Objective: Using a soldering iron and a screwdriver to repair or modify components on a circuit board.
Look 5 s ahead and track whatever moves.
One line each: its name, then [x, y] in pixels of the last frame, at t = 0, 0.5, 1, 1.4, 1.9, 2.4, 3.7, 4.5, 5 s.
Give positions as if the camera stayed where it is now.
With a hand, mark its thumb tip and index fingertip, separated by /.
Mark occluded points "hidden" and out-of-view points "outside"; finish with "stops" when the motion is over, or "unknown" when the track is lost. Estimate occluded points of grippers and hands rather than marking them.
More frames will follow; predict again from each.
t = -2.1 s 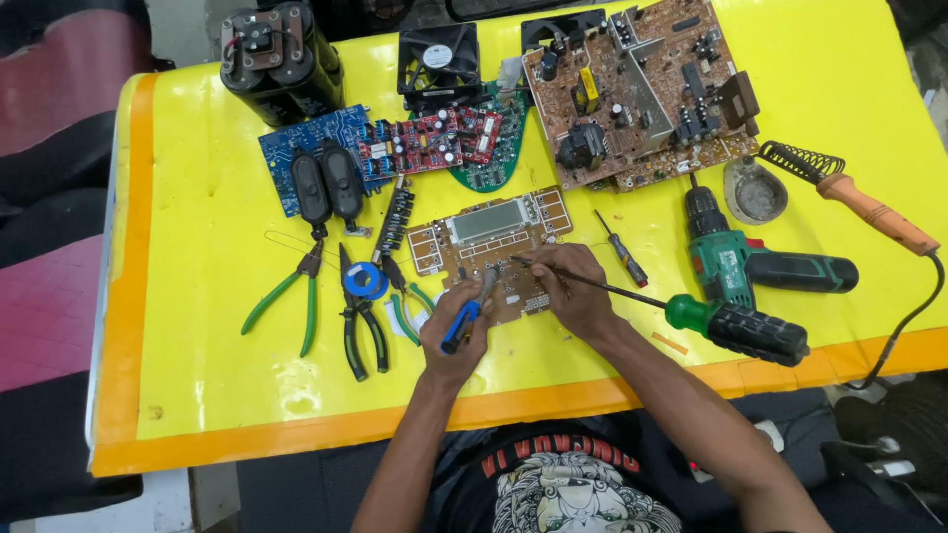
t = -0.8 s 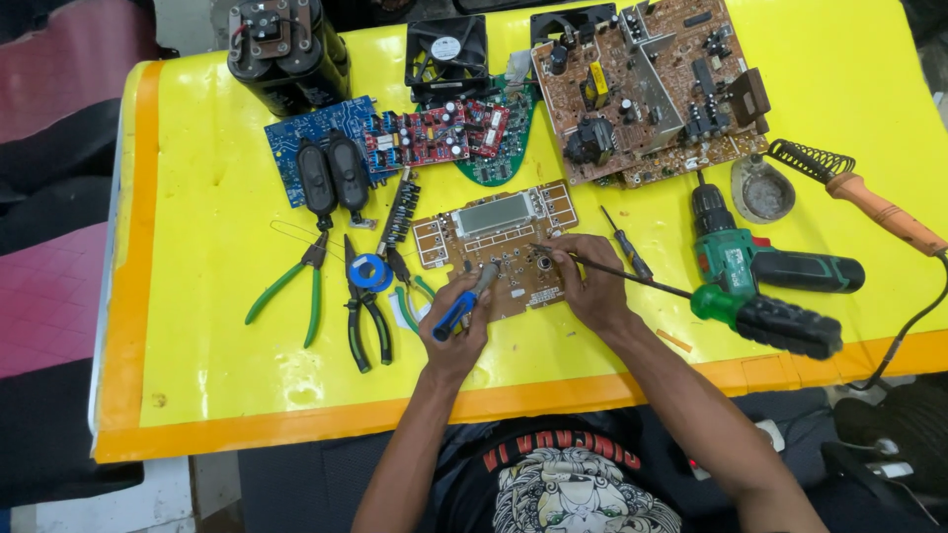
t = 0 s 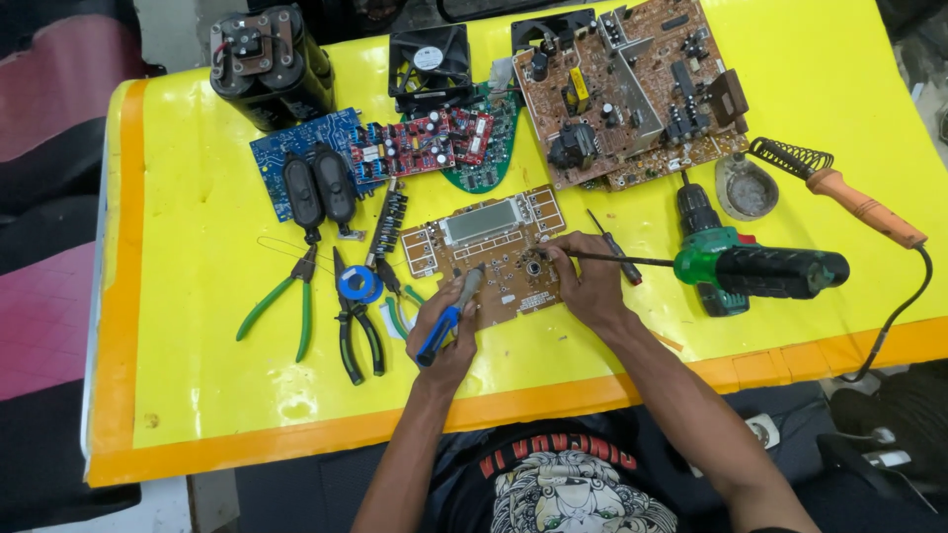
long screwdriver with green and black handle: [690, 264] [691, 277] [683, 280] [694, 271] [679, 279] [682, 282] [657, 307] [648, 318] [658, 329]
right hand: [552, 246]/[552, 255] [559, 236]/[558, 241] [552, 236]/[551, 239] [560, 229]/[559, 232] [554, 227]/[554, 230] [555, 221]/[549, 222] [512, 274]/[509, 274] [504, 276]/[502, 275] [512, 270]/[507, 269]

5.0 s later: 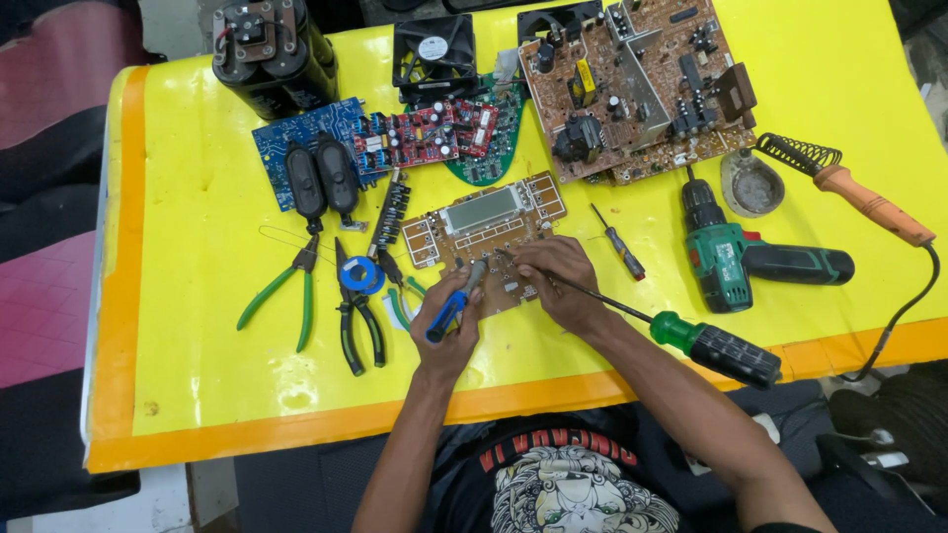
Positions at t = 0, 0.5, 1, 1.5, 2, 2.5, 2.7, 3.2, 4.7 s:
long screwdriver with green and black handle: [665, 327] [664, 311] [667, 316] [673, 309] [667, 308] [680, 303] [658, 318] [673, 306] [654, 300]
blue-handled soldering tool with grey tip: [456, 301] [458, 301] [460, 300] [460, 298] [457, 298] [457, 297] [456, 298] [452, 298] [395, 301]
left hand: [479, 290]/[465, 282] [480, 292]/[467, 281] [482, 291]/[471, 279] [483, 291]/[470, 280] [479, 289]/[468, 278] [480, 288]/[467, 277] [481, 289]/[469, 279] [477, 286]/[463, 277] [418, 290]/[415, 276]

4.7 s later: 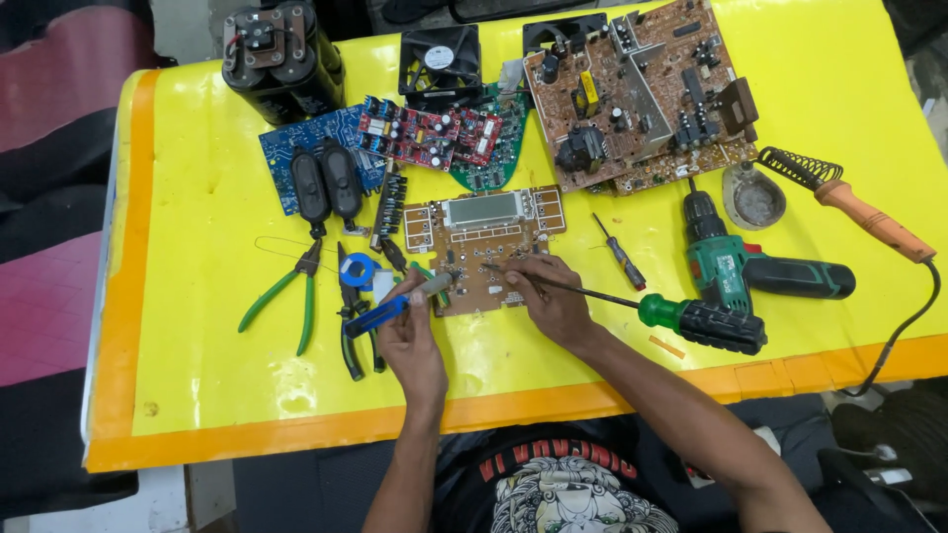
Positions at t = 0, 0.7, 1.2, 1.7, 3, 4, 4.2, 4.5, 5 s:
long screwdriver with green and black handle: [653, 309] [672, 322] [671, 307] [671, 342] [663, 321] [666, 315] [674, 293] [641, 285] [631, 294]
blue-handled soldering tool with grey tip: [396, 306] [425, 279] [418, 290] [408, 276] [426, 294] [431, 302] [427, 300] [424, 298] [428, 306]
left hand: [418, 296]/[415, 282] [453, 275]/[448, 261] [445, 283]/[441, 274] [435, 275]/[436, 267] [453, 280]/[449, 272] [462, 289]/[452, 280] [458, 283]/[447, 276] [452, 282]/[443, 275] [456, 289]/[444, 284]
right hand: [509, 274]/[504, 270] [526, 265]/[523, 261] [521, 268]/[521, 267] [519, 272]/[519, 268] [522, 265]/[520, 262] [517, 267]/[516, 266] [515, 267]/[512, 266] [498, 259]/[498, 259] [492, 269]/[493, 272]

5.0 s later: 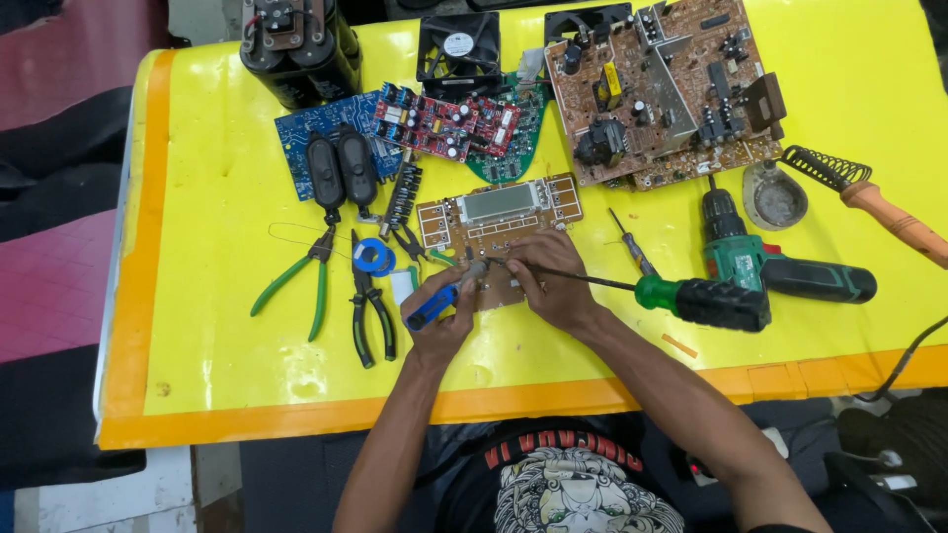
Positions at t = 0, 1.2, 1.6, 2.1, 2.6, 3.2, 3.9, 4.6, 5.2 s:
long screwdriver with green and black handle: [650, 292] [648, 286] [653, 298] [644, 297] [666, 278] [665, 247] [675, 261] [679, 265] [671, 273]
right hand: [509, 261]/[510, 265] [515, 243]/[512, 241] [519, 240]/[514, 237] [512, 249]/[512, 248] [525, 242]/[520, 243] [526, 247]/[527, 259] [530, 242]/[529, 252] [536, 239]/[534, 249] [520, 247]/[518, 256]

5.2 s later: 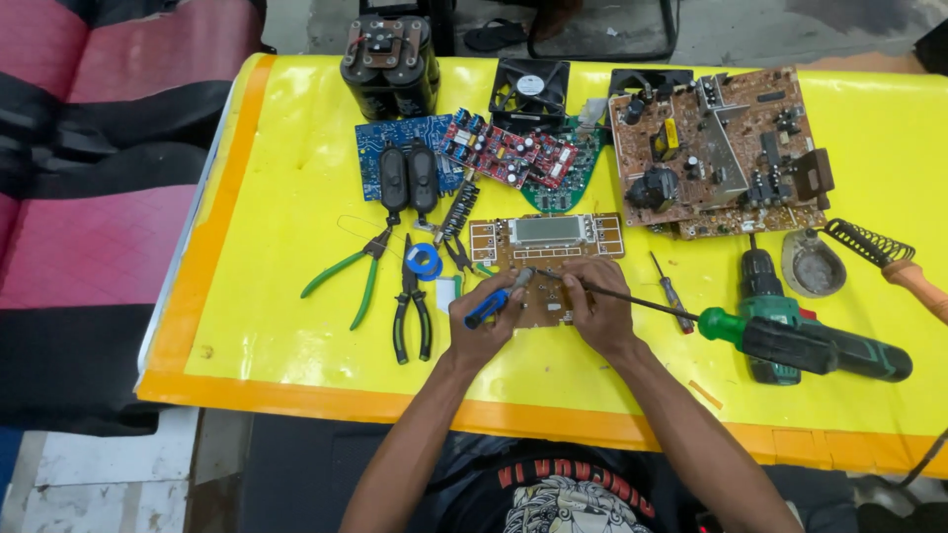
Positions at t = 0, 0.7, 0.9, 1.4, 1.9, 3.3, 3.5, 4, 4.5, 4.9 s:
long screwdriver with green and black handle: [711, 323] [697, 319] [694, 322] [697, 315] [697, 339] [734, 291] [740, 289] [741, 302] [763, 280] [757, 286]
left hand: [526, 292]/[518, 284] [510, 279]/[504, 270] [512, 278]/[506, 269] [509, 282]/[505, 271] [510, 287]/[508, 283] [530, 300]/[525, 293] stops
right hand: [567, 274]/[563, 282] [555, 280]/[553, 287] [545, 289]/[547, 295] [550, 285]/[549, 290] [557, 284]/[556, 289] [585, 274]/[581, 284] [594, 269]/[590, 280] [605, 271]/[602, 280] [620, 269]/[616, 280] [613, 271]/[612, 280]

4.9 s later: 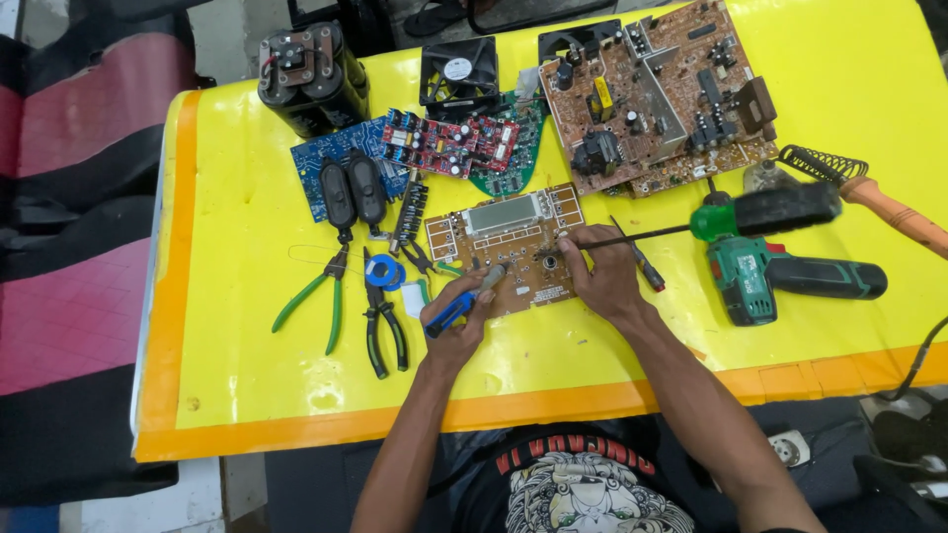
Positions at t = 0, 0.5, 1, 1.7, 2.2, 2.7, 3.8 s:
long screwdriver with green and black handle: [705, 224] [701, 220] [689, 255] [672, 282] [657, 298] [662, 170] [661, 240]
blue-handled soldering tool with grey tip: [464, 302] [464, 303] [470, 304] [468, 302] [461, 292] [468, 266] [472, 274]
left hand: [491, 290]/[483, 282] [490, 291]/[482, 283] [497, 293]/[488, 284] [492, 290]/[483, 281] [487, 280]/[479, 273] [493, 256]/[486, 246] [496, 262]/[488, 253]
right hand: [563, 241]/[565, 250] [560, 239]/[563, 251] [549, 245]/[551, 253] [538, 251]/[538, 253] [534, 245]/[532, 245] [542, 207]/[546, 216] [536, 228]/[537, 234]

